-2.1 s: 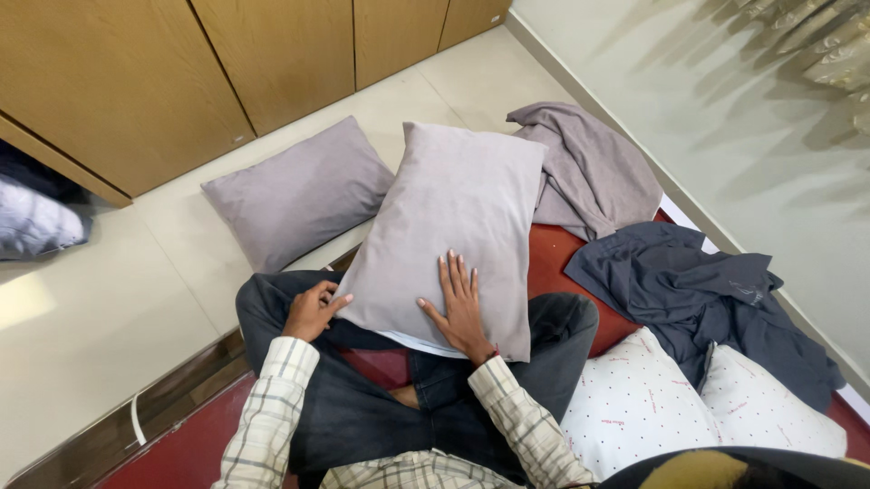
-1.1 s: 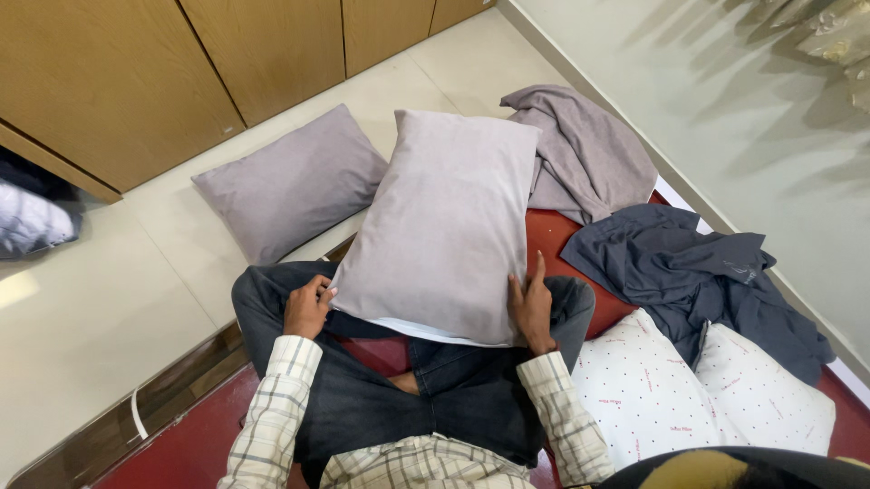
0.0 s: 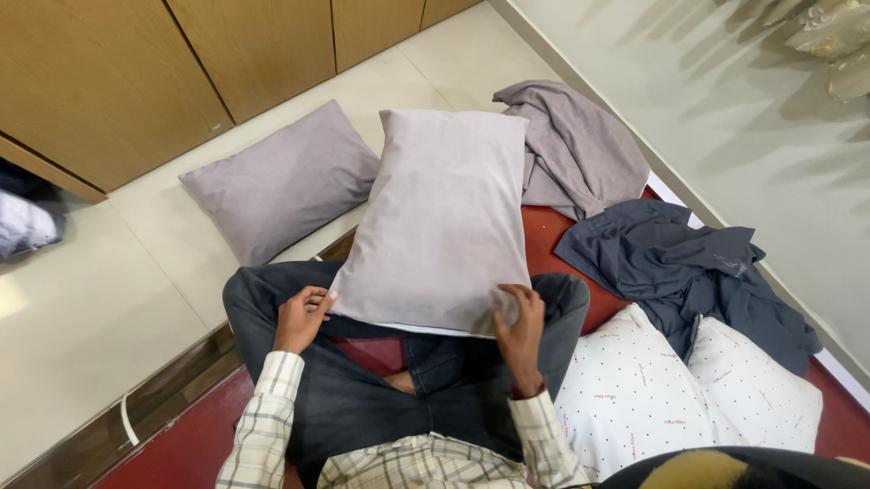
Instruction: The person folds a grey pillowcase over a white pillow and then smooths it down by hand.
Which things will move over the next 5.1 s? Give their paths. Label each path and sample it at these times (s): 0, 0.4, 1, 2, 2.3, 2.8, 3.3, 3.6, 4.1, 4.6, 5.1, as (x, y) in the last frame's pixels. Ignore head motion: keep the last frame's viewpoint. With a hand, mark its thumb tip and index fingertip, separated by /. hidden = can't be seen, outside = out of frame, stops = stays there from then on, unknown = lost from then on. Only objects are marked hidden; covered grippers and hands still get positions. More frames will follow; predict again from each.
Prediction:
left hand: (335, 296)/(329, 295) (331, 299)/(330, 289) (335, 299)/(335, 290) (335, 294)/(330, 287) (342, 300)/(336, 291) (340, 300)/(333, 290) (336, 295)/(328, 287) (355, 312)/(355, 297) (341, 321)/(359, 307) (374, 321)/(380, 311) (366, 313)/(366, 307)
right hand: (497, 306)/(502, 286) (342, 329)/(347, 318) (335, 315)/(341, 310) (341, 319)/(344, 315) (343, 314)/(347, 308) (346, 321)/(350, 317) (360, 321)/(364, 318) (370, 317)/(374, 315) (373, 323)/(377, 318) (381, 325)/(387, 320) (408, 323)/(414, 321)

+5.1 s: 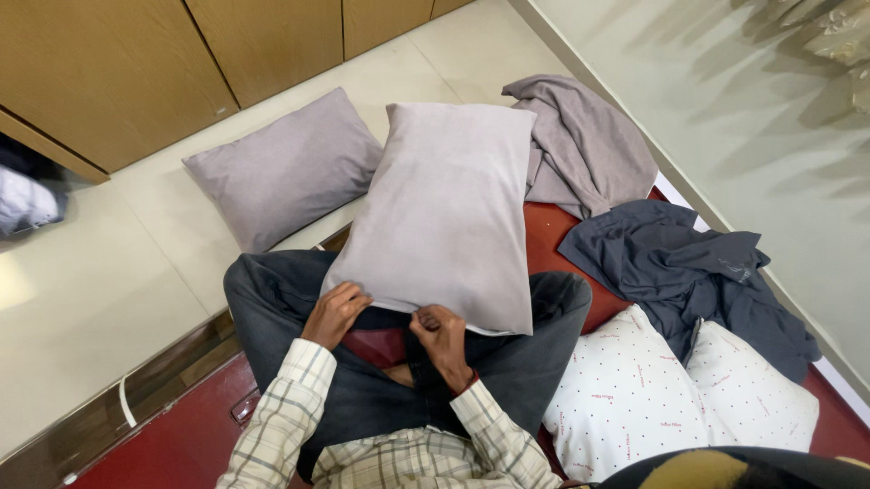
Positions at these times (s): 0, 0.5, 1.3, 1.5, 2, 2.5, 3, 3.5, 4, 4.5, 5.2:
pillow in grey pillowcase: (444, 216) (440, 209) (437, 212) (442, 210) (437, 212) (444, 213) (449, 212) (419, 248) (419, 237) (422, 232) (422, 246)
left hand: (369, 305)/(370, 299) (421, 316)/(422, 310) (457, 327)/(466, 317) (451, 326)/(460, 315) (486, 329)/(491, 318) (466, 315)/(462, 303) (406, 241)/(378, 233) (405, 318)/(405, 318) (398, 240)/(389, 238) (268, 190)/(269, 213) (294, 295)/(284, 287)
right hand: (411, 316)/(417, 314) (426, 317)/(432, 315) (468, 325)/(475, 324) (490, 323)/(497, 324) (506, 328)/(512, 328) (527, 334)/(531, 336) (516, 277)/(544, 262) (477, 242)/(498, 213) (501, 209)/(503, 197) (433, 319)/(469, 254) (549, 282)/(540, 240)

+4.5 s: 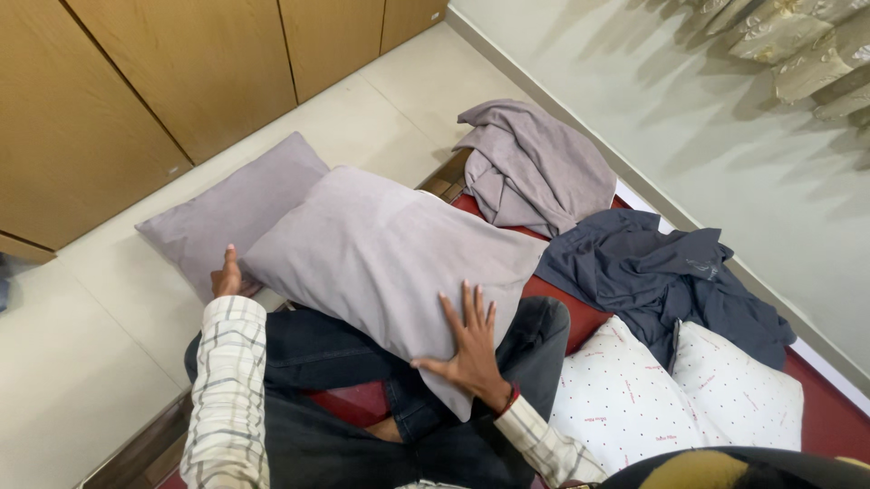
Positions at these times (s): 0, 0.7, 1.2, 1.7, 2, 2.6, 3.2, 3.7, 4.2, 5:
pillow in grey pillowcase: (394, 272) (393, 291) (390, 304) (385, 289) (389, 301) (388, 297) (390, 301) (386, 291) (391, 300) (390, 301)
left hand: (231, 246)/(235, 268) (262, 360)/(252, 352) (250, 307)/(243, 328) (240, 300)/(237, 316) (261, 317)/(251, 326) (344, 250)/(308, 220) (359, 278)/(316, 243) (357, 276)/(315, 239) (356, 275)/(315, 244) (280, 312)/(249, 302)
right hand: (412, 367)/(441, 294) (526, 311)/(512, 270) (514, 247)/(519, 245) (521, 241)/(520, 244) (509, 239)/(511, 236) (413, 241)/(419, 218) (398, 262)/(418, 224) (397, 261)/(416, 225) (439, 243)/(460, 216) (464, 255)/(485, 232)

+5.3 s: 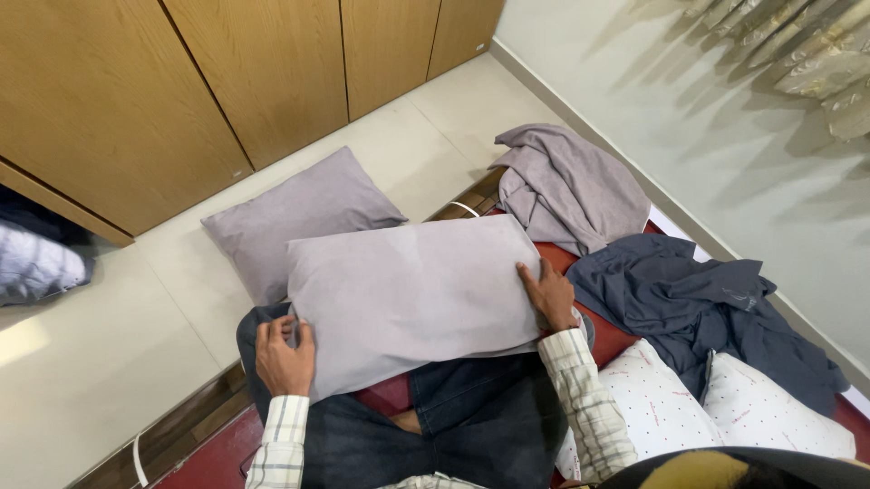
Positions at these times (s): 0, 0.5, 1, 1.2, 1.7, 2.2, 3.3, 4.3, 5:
pillow in grey pillowcase: (419, 299) (421, 327) (424, 326) (422, 326) (416, 328) (414, 331) (416, 327) (380, 354) (373, 349)
left hand: (306, 322)/(291, 322) (281, 359)/(276, 370) (336, 301)/(309, 281) (396, 288)/(371, 255) (377, 290)/(344, 260) (326, 296)/(291, 274) (299, 354)/(271, 326) (239, 428)/(238, 432) (244, 258)/(235, 276)
right hand: (521, 268)/(542, 263) (557, 290)/(564, 288) (500, 273)/(508, 241) (423, 271)/(426, 232) (443, 287)/(454, 256) (511, 278)/(535, 257) (546, 298)/(558, 277) (525, 320)/(528, 315) (481, 247)/(493, 260)

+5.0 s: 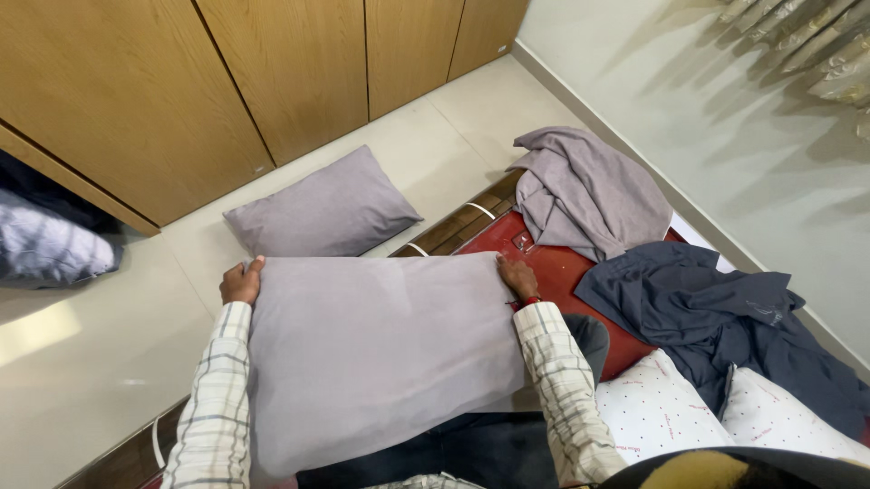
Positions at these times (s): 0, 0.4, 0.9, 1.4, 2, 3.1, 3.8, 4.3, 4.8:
pillow in grey pillowcase: (383, 346) (376, 342) (359, 340) (369, 350) (367, 349) (364, 349) (344, 336) (339, 340) (313, 224)
left hand: (263, 251)/(253, 268) (218, 263)/(225, 266) (195, 288)/(179, 290) (337, 282)/(313, 255) (326, 309)/(295, 275) (222, 291)/(176, 283) (182, 268)/(171, 275) (245, 393)/(218, 361) (206, 292)/(173, 258)
right hand: (494, 250)/(506, 263) (514, 243)/(515, 248) (497, 236)/(499, 237) (391, 272)/(398, 245) (457, 275)/(464, 254) (453, 303)/(460, 273) (385, 318)/(382, 277) (465, 280)/(478, 280) (461, 217)/(465, 192)

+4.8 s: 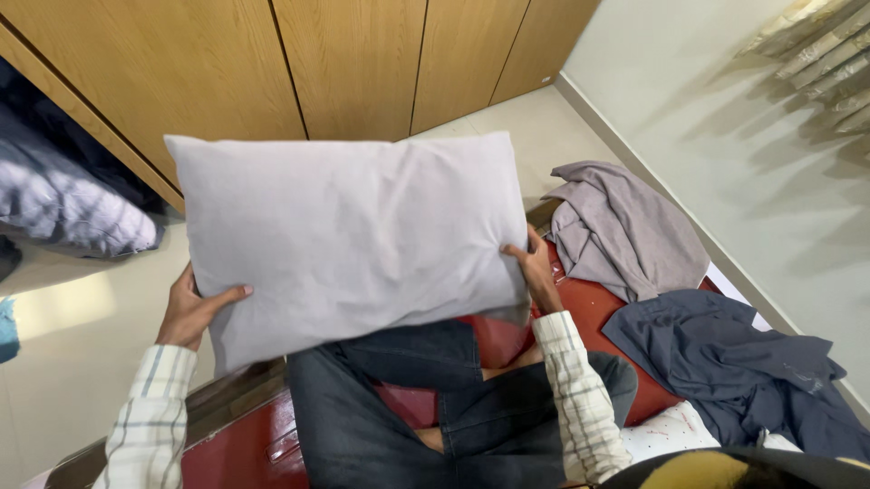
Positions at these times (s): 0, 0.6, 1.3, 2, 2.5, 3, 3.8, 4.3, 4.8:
pillow in grey pillowcase: (356, 238) (349, 189) (355, 251) stops
white dotted pillow: (666, 440) (666, 440) (666, 440) (666, 440) (666, 440) outside (713, 450) (615, 400) (475, 394)
left hand: (250, 294)/(223, 256) (272, 227)/(239, 202) (358, 269)/(339, 241) (391, 297)/(384, 294) (389, 320)/(384, 312) (391, 317)/(387, 311) (467, 355)/(458, 337) (438, 309)/(459, 320) (414, 340)/(420, 318)
right hand: (504, 249)/(509, 224) (461, 192)/(478, 160) (422, 279)/(420, 237) (540, 316)/(534, 290) (621, 359)/(617, 343) (645, 444)/(660, 439) (634, 291)/(639, 299) (448, 422)/(465, 417) outside

